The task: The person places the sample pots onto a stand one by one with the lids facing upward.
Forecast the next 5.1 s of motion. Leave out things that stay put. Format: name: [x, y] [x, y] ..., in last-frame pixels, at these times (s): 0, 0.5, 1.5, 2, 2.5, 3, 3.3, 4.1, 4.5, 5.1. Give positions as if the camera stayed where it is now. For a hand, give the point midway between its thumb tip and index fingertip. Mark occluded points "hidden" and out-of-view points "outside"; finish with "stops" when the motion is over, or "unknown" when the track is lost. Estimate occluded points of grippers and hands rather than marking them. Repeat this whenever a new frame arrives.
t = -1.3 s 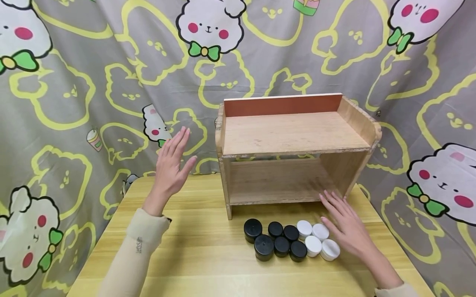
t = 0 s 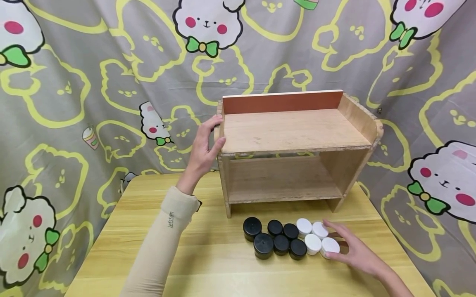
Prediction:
white sample pot: [330, 247] [330, 247] [330, 249] [330, 249] [333, 248] [334, 240] [334, 235] [329, 211] [324, 199] [309, 166]
right hand: [326, 239] [327, 247] [325, 252] [326, 252] [329, 250] [329, 243] [328, 237] [325, 213] [320, 201] [305, 167]

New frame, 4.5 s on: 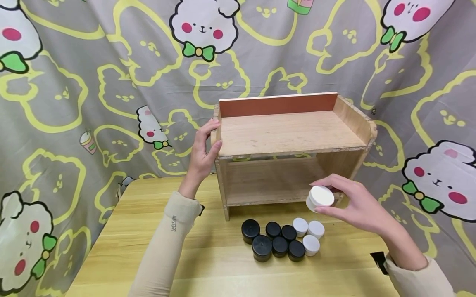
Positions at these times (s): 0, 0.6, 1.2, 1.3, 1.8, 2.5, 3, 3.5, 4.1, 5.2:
white sample pot: [320, 199] [304, 167] [283, 139] [280, 135] [263, 118] [248, 110] [245, 110] [243, 112] [241, 115] [240, 116]
right hand: [316, 201] [301, 168] [278, 137] [275, 133] [257, 117] [245, 106] [243, 106] [239, 108] [238, 111] [237, 112]

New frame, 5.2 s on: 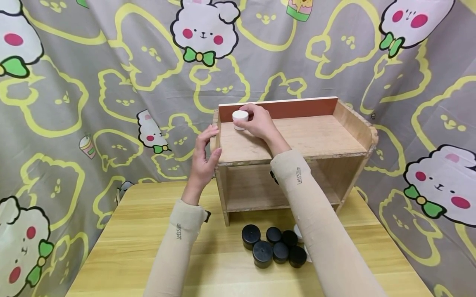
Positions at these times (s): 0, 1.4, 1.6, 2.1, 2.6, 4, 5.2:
right hand: [238, 116] [239, 108] [242, 111] [258, 140] [286, 187] [320, 229] [316, 233]

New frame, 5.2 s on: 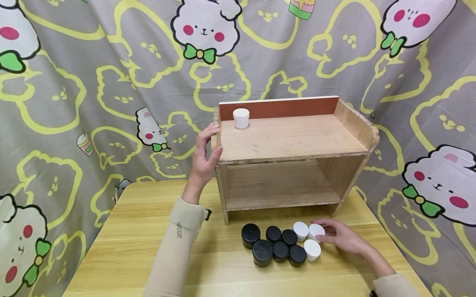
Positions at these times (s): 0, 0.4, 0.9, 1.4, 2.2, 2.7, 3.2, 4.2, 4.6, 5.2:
white sample pot: [316, 232] [317, 229] [320, 220] [315, 217] [299, 199] [284, 173] [280, 155] [256, 127] [253, 125] [246, 124]
right hand: [316, 232] [318, 226] [321, 218] [316, 213] [298, 195] [284, 169] [278, 150] [251, 122] [247, 118] [242, 119]

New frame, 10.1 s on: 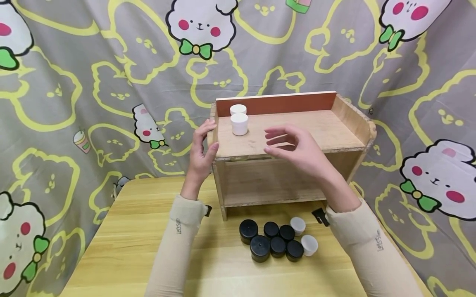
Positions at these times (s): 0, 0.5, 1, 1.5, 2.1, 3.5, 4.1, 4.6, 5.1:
white sample pot: [297, 225] [297, 225] [297, 225] [297, 225] [297, 225] [303, 217] [301, 211] [295, 207] [287, 202]
right hand: [266, 140] [291, 182] [303, 210] [303, 221] [298, 224] [304, 216] [303, 210] [297, 206] [287, 201]

